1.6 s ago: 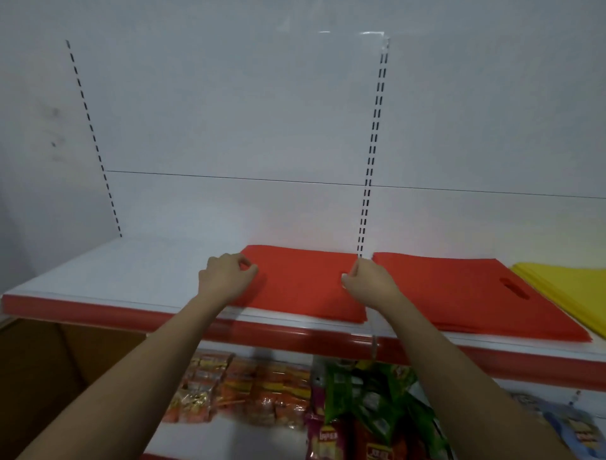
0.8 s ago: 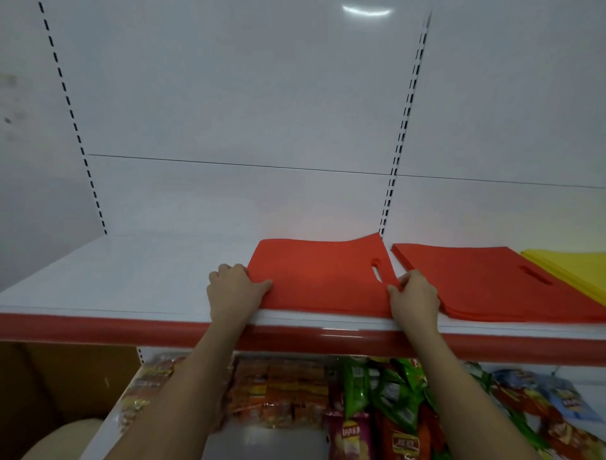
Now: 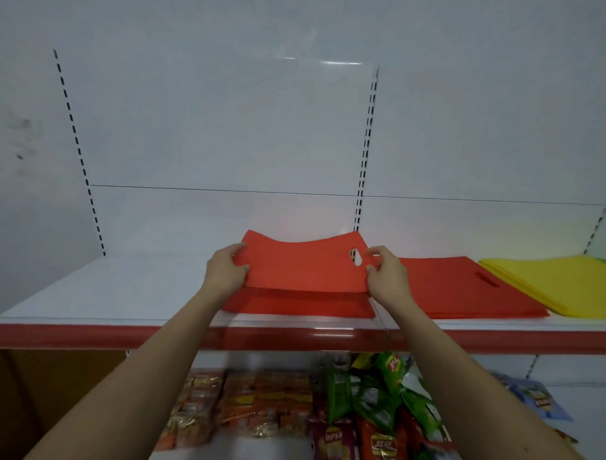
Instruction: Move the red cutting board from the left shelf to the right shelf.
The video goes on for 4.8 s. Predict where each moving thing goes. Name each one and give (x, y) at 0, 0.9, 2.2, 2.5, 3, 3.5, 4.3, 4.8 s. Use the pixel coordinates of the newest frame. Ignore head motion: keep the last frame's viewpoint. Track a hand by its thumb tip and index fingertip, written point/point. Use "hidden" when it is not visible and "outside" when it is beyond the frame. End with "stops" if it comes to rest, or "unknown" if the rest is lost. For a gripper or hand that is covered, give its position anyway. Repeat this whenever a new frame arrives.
red cutting board: (303, 265) (439, 262) (446, 291) stops
red cutting board: (301, 303) (301, 303) (301, 303) (301, 303) (300, 287) (302, 286) (374, 249) (448, 267)
left hand: (244, 268)/(243, 245) (405, 277)/(385, 256) (362, 255)/(348, 257) (277, 277)/(271, 274) (247, 294)/(231, 292) (251, 290)/(236, 295) (312, 261)/(305, 243) (402, 282)/(380, 262)
right hand: (372, 266)/(366, 254) (511, 274)/(495, 252) (448, 248)/(451, 258) (375, 284)/(377, 288) (358, 295)/(368, 289) (361, 293)/(361, 286) (444, 259)/(429, 241) (521, 278)/(504, 261)

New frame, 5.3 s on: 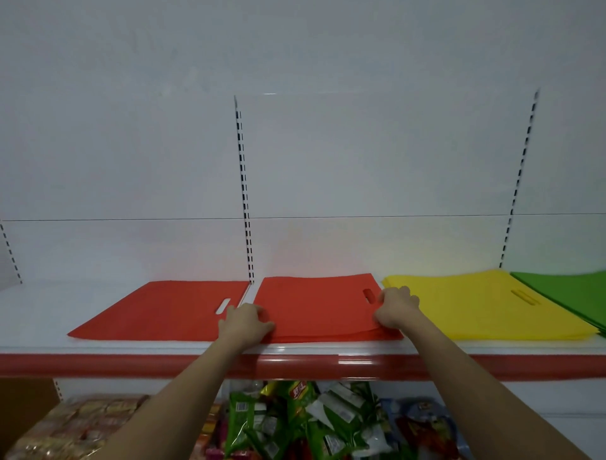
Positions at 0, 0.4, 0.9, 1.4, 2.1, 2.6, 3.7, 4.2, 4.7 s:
red cutting board: (169, 310) (169, 310) (169, 310) (162, 311) (167, 310) (158, 304) (295, 276) (319, 307) (315, 312)
left hand: (274, 320)/(263, 306) (235, 298)/(231, 292) (113, 307)/(120, 302) (101, 323)/(95, 315) (111, 318)/(101, 314) (91, 307)/(89, 305) (238, 294)/(232, 276) (272, 306)/(261, 291) (218, 277)/(218, 278)
right hand: (376, 310)/(381, 302) (332, 280)/(338, 278) (220, 307)/(219, 313) (209, 320)/(228, 314) (211, 319)/(227, 317) (205, 307)/(205, 318) (359, 286)/(350, 275) (385, 297)/(392, 287) (322, 268)/(330, 283)

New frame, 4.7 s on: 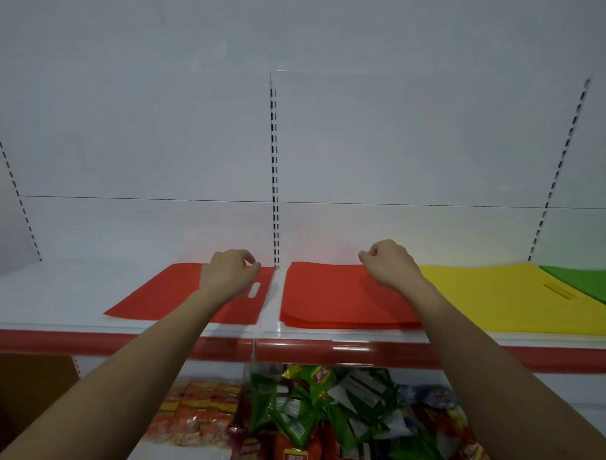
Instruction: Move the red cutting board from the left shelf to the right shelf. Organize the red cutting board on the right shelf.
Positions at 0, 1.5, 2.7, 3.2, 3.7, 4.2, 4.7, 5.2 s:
red cutting board: (192, 293) (190, 291) (346, 279) (354, 293) (357, 294) (348, 293) stops
left hand: (257, 261)/(255, 261) (138, 292)/(136, 277) (290, 276)/(282, 261) (304, 309)/(292, 294) (333, 318)/(325, 290) (324, 324)/(331, 295) (310, 325)/(327, 291) (308, 264)/(308, 270)
right hand: (364, 255)/(372, 270) (236, 303)/(246, 298) (408, 278)/(405, 267) (426, 307)/(422, 302) (396, 315)/(389, 296) (391, 327)/(375, 304) (419, 327)/(398, 293) (415, 268)/(403, 281)

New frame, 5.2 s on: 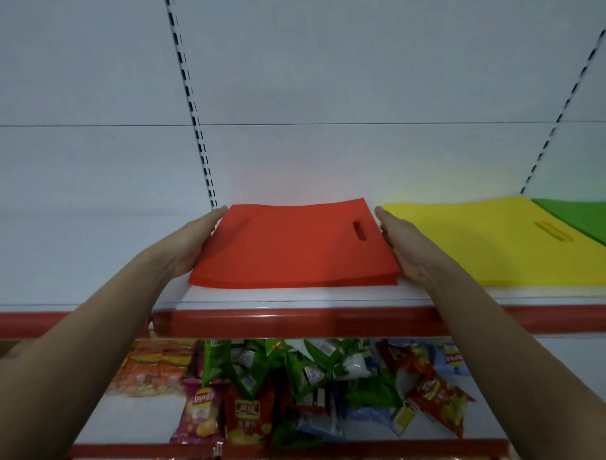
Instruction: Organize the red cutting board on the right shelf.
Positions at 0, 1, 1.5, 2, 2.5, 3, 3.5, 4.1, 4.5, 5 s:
left hand: (233, 210)/(238, 217) (234, 213)/(237, 226) (241, 208)/(244, 222) (265, 216)/(261, 210) (265, 220)/(264, 205) (273, 223)/(270, 206) (273, 223)/(270, 208) (271, 240)/(266, 219) (263, 236)/(264, 219) (261, 236)/(263, 218)
right hand: (373, 209)/(357, 226) (366, 211)/(352, 221) (359, 210)/(350, 221) (266, 216)/(268, 204) (272, 220)/(273, 206) (284, 223)/(291, 208) (319, 227)/(328, 207) (319, 227)/(327, 209) (263, 224)/(266, 208) (272, 233)/(274, 218)

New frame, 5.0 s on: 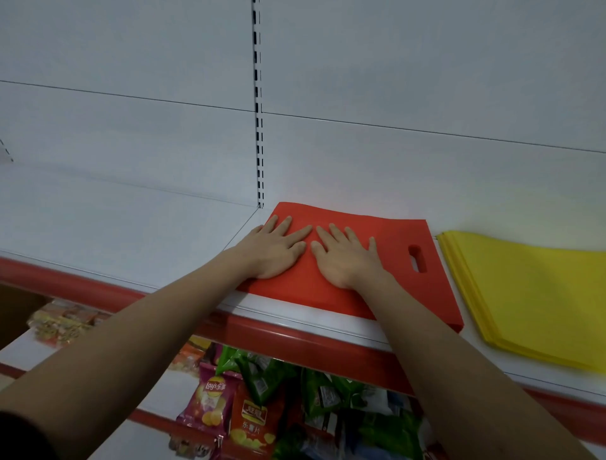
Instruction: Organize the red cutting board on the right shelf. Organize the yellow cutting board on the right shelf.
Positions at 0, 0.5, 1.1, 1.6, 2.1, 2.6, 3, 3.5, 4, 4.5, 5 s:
stack of yellow cutting boards: (544, 299) (544, 299) (544, 299) (544, 299) (544, 299) (544, 299) (544, 299) (544, 299) (544, 299) (570, 302) (537, 294)
left hand: (303, 241)/(309, 221) (304, 241)/(309, 222) (312, 248)/(316, 228) (310, 259)/(315, 237) (303, 256)/(313, 235) (303, 257)/(314, 236) (315, 234)/(308, 205) (536, 251)/(518, 251) (601, 374)/(586, 326) (592, 372)/(588, 322) (516, 242)/(468, 254)
right hand: (315, 240)/(320, 224) (340, 251)/(349, 230) (362, 256)/(371, 233) (351, 245)/(358, 223) (331, 270)/(337, 245) (375, 279)/(374, 250) (391, 237)/(388, 229) (605, 259)/outside outside outside outside

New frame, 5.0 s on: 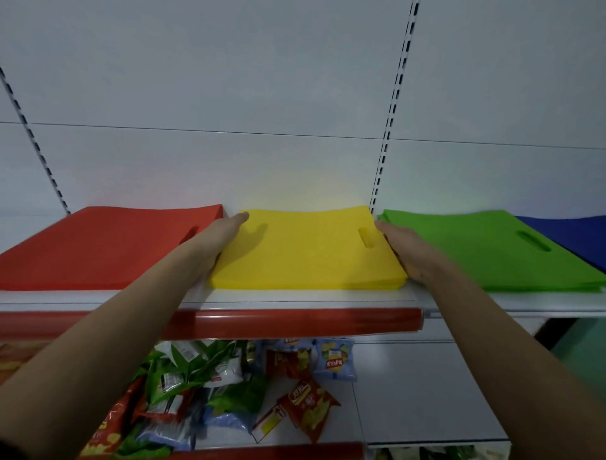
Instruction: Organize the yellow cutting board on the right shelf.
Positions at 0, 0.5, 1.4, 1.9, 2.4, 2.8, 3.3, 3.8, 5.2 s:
left hand: (249, 209)/(241, 226) (248, 211)/(242, 227) (257, 274)/(271, 224) (240, 288)/(260, 237) (271, 227)/(266, 214) (271, 225)/(270, 211) (276, 227)/(272, 213) (277, 228)/(273, 213) (272, 237)/(273, 220)
right hand: (371, 215)/(372, 230) (369, 221)/(359, 235) (362, 273)/(355, 225) (375, 291)/(358, 238) (283, 226)/(284, 214) (278, 225)/(276, 212) (289, 228)/(294, 214) (321, 230)/(328, 214) (289, 239)/(295, 222)

